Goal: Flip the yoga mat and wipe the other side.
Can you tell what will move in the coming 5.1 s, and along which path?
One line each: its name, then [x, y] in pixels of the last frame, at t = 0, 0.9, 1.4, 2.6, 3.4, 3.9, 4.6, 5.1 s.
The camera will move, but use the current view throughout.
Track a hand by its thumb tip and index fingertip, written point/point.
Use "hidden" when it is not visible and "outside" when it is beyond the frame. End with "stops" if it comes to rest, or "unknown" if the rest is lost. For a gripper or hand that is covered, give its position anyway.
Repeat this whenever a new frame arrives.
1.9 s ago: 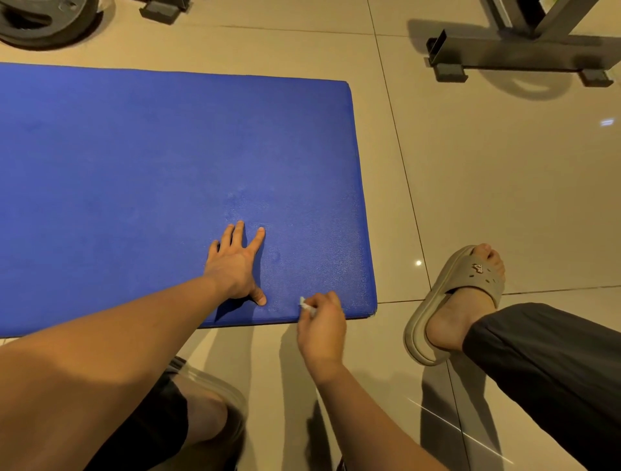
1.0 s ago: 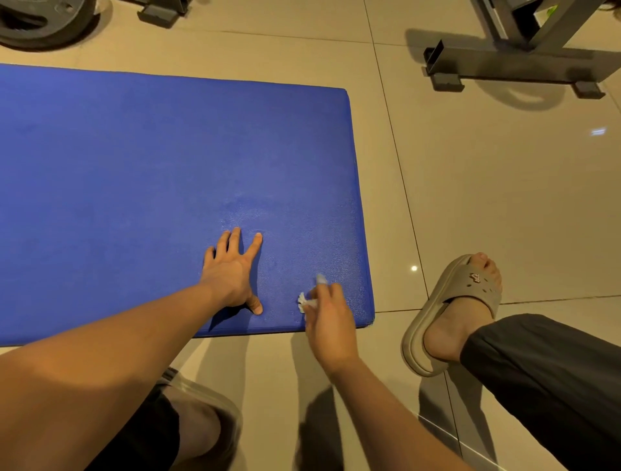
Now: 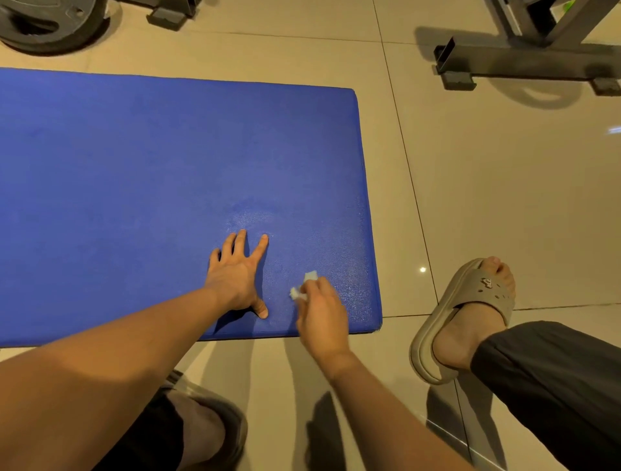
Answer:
crumpled white wet wipe: [305, 286] [363, 276] [355, 267] [313, 262] [335, 233] [355, 231] [354, 232] [286, 245]
right hand: [300, 290]/[305, 292] [378, 283]/[371, 281] [325, 303]/[347, 270] [304, 283]/[322, 255] [314, 260]/[340, 233] [326, 265]/[347, 235] [349, 249]/[348, 244] [294, 265]/[293, 238]

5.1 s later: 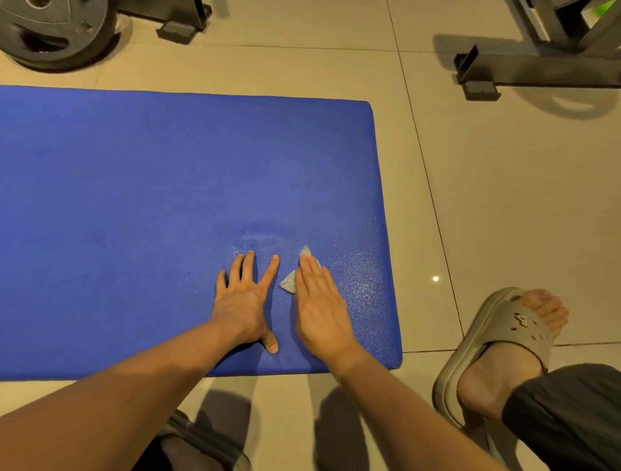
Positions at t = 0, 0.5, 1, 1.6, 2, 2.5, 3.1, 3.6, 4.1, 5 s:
crumpled white wet wipe: [297, 271] [319, 241] [338, 232] [361, 222] [371, 213] [315, 212] [315, 199] [314, 190] [335, 188] [314, 184]
left hand: [282, 346]/[273, 250] [265, 303]/[258, 217] [265, 306]/[257, 218] [265, 306]/[258, 218] [265, 307]/[256, 218] [266, 305]/[256, 216] [269, 305]/[257, 213] [267, 305]/[257, 213] [267, 304]/[257, 212] [322, 226]/[317, 191]
right hand: [305, 294]/[304, 264] [298, 280]/[312, 249] [291, 261]/[320, 241] [310, 236]/[344, 224] [341, 245]/[365, 223] [298, 238]/[311, 218] [295, 227]/[311, 206] [282, 224]/[303, 204] [293, 217]/[318, 195] [334, 273]/[351, 205]

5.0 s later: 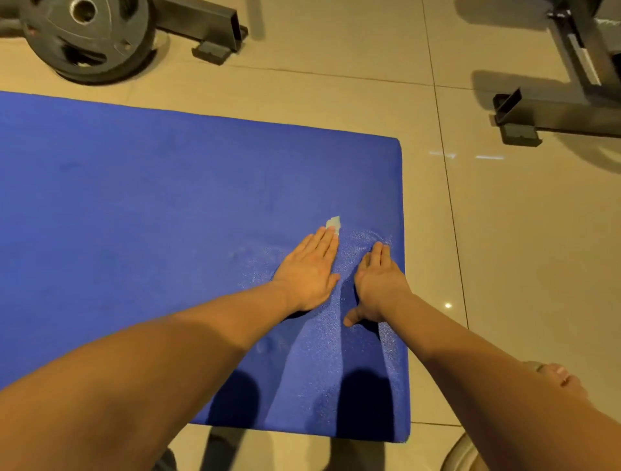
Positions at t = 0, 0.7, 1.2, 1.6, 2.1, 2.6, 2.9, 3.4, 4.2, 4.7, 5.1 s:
crumpled white wet wipe: [333, 225] [249, 218] [285, 232] [321, 257] [258, 255] [217, 269] [320, 298] [275, 303] [291, 325] [200, 333] [287, 363]
left hand: [336, 270]/[335, 232] [287, 260]/[258, 225] [305, 284]/[285, 239] [336, 312]/[322, 267] [294, 301]/[264, 262] [260, 312]/[223, 280] [339, 365]/[324, 313] [304, 359]/[280, 309] [323, 403]/[298, 336] [248, 403]/[212, 339] [295, 444]/[289, 373]
right hand: [345, 323]/[369, 250] [343, 323]/[368, 250] [343, 323]/[368, 248] [342, 322]/[368, 248] [342, 322]/[367, 248] [341, 322]/[367, 247] [342, 322]/[369, 247] [341, 349]/[361, 284] [352, 396]/[359, 304] [355, 388]/[359, 304] [353, 394]/[360, 305]

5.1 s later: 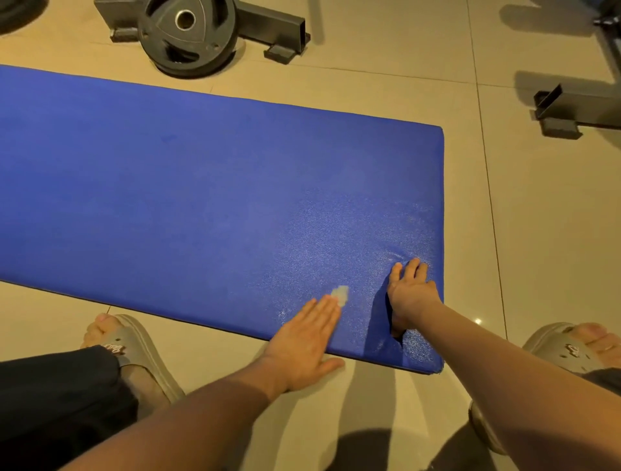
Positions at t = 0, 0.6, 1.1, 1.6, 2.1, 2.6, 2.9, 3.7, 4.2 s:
crumpled white wet wipe: [340, 295] [337, 301] [323, 302] [260, 298] [285, 325] [278, 315] [363, 343] [336, 341] [292, 337]
left hand: [345, 358]/[341, 304] [337, 365]/[335, 310] [352, 370]/[331, 307] [246, 335]/[264, 312] [289, 324]/[280, 328] [275, 312]/[270, 320] [358, 341]/[354, 347] [338, 339]/[332, 346] [291, 331]/[286, 335]
right hand: [392, 333]/[401, 260] [393, 331]/[401, 261] [393, 331]/[400, 261] [396, 319]/[395, 269] [395, 322]/[393, 274] [394, 325]/[392, 276] [395, 327]/[392, 277] [377, 328]/[391, 277] [328, 320]/[355, 278]

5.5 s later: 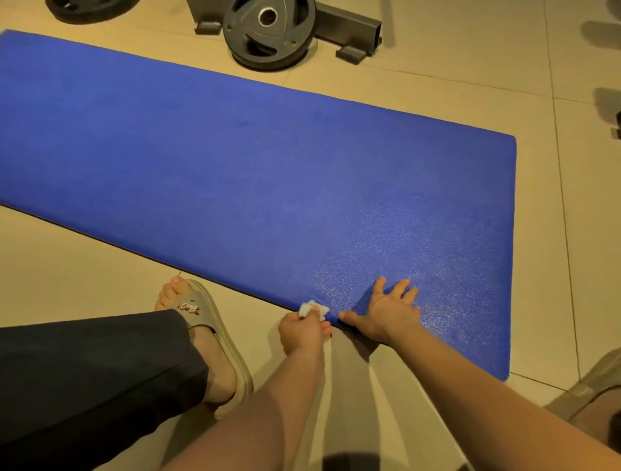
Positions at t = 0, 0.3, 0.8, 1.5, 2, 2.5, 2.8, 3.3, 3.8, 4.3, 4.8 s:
crumpled white wet wipe: [313, 311] [236, 272] [279, 278] [299, 285] [314, 291] [311, 285] [313, 282] [310, 259] [297, 255] [345, 257] [309, 238]
left hand: [315, 309]/[315, 311] [242, 269]/[235, 277] [276, 279]/[273, 282] [256, 268]/[266, 267] [301, 316]/[313, 286] [245, 268]/[246, 245] [225, 286]/[234, 219] [225, 285]/[240, 219] [225, 284]/[240, 217] [221, 254]/[246, 193] [223, 259]/[249, 195]
right hand: [341, 311]/[387, 275] [342, 323]/[383, 275] [343, 323]/[383, 275] [349, 324]/[382, 275] [354, 323]/[384, 278] [304, 328]/[315, 300] [286, 319]/[313, 291] [280, 296]/[294, 269] [248, 270]/[278, 252] [303, 266]/[340, 259] [274, 257]/[302, 242]

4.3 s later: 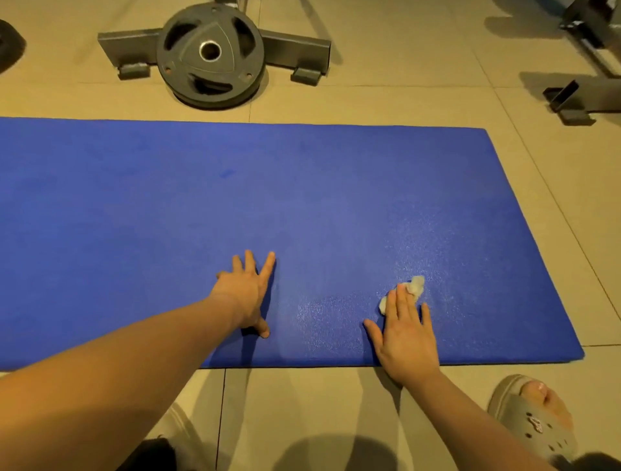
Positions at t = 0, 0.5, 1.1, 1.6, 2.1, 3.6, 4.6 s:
crumpled white wet wipe: [406, 292] [357, 283] [323, 274] [371, 263] [368, 262] [305, 261] [405, 237]
left hand: [270, 334]/[270, 254] [270, 337]/[270, 254] [272, 336]/[271, 252] [272, 334]/[273, 249] [273, 334]/[274, 249] [273, 335]/[276, 248] [265, 299]/[291, 223]
right hand: [368, 316]/[394, 293] [331, 316]/[347, 288] [296, 308]/[310, 281] [332, 287]/[349, 266] [365, 282]/[358, 257] [289, 282]/[307, 250] [389, 247]/[410, 237]

